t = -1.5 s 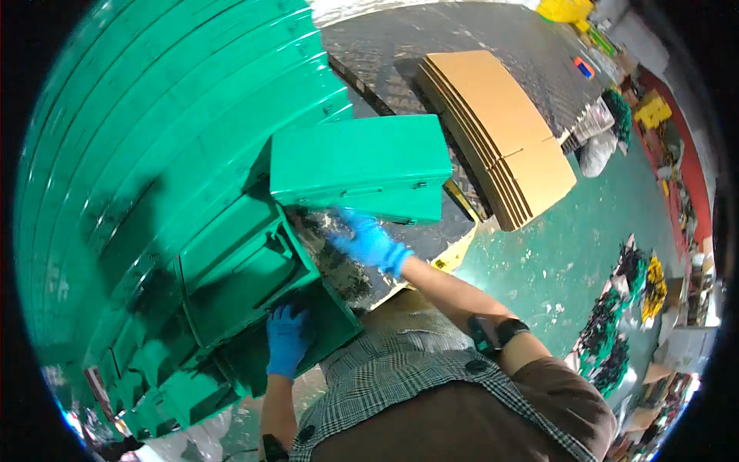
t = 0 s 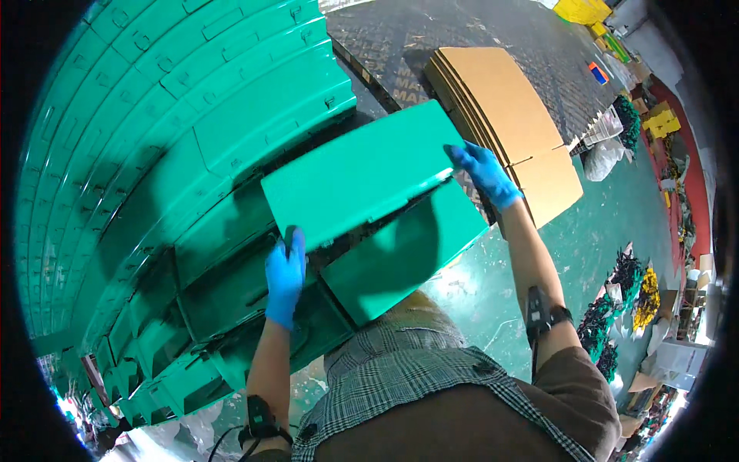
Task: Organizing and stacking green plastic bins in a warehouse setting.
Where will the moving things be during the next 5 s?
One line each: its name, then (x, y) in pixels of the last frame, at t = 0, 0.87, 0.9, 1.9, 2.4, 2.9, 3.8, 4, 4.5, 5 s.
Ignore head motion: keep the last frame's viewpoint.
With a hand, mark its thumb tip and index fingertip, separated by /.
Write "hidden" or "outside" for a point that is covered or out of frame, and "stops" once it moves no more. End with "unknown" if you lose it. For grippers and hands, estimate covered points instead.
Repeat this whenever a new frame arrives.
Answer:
green hinged-lid box: (404, 248) (396, 243) (394, 241) (404, 230) (387, 225) (379, 236) (370, 237) (370, 237) hidden hidden
green hinged-lid box: (358, 179) (334, 159) (334, 159) (334, 159) (334, 159) (334, 159) (334, 159) (334, 159) hidden hidden
left hand: (299, 232)/(298, 243) (299, 265)/(321, 275) (293, 261)/(313, 272) (384, 307)/(389, 296) (371, 287)/(371, 283) (434, 282)/(434, 265) (293, 369)/(283, 361) (261, 361)/(254, 353) (291, 447)/(285, 449) outside
right hand: (453, 149)/(447, 145) (470, 244)/(456, 229) (446, 267)/(439, 246) (436, 232)/(434, 229) (314, 230)/(329, 216) (410, 162)/(408, 163) (317, 300)/(289, 277) (298, 340)/(277, 337) (179, 415)/(152, 392) (137, 360)/(136, 349)

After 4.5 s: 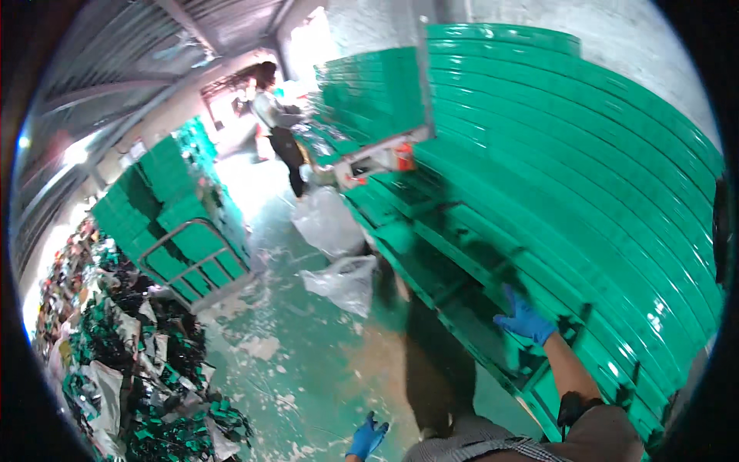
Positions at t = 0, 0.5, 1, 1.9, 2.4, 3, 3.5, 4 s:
left hand: (386, 422)/(369, 409) (302, 342)/(292, 340) (320, 284)/(315, 285) (391, 212)/(392, 213) (405, 208)/(407, 211) (406, 202)/(403, 206) (406, 199)/(407, 203) (399, 200)/(401, 204)
right hand: (496, 321)/(508, 284) (473, 245)/(480, 243) (454, 213)/(462, 202) (414, 210)/(418, 209) (415, 212)/(419, 210) (416, 216)/(419, 213) (411, 213)/(416, 210) (410, 211)/(414, 208)

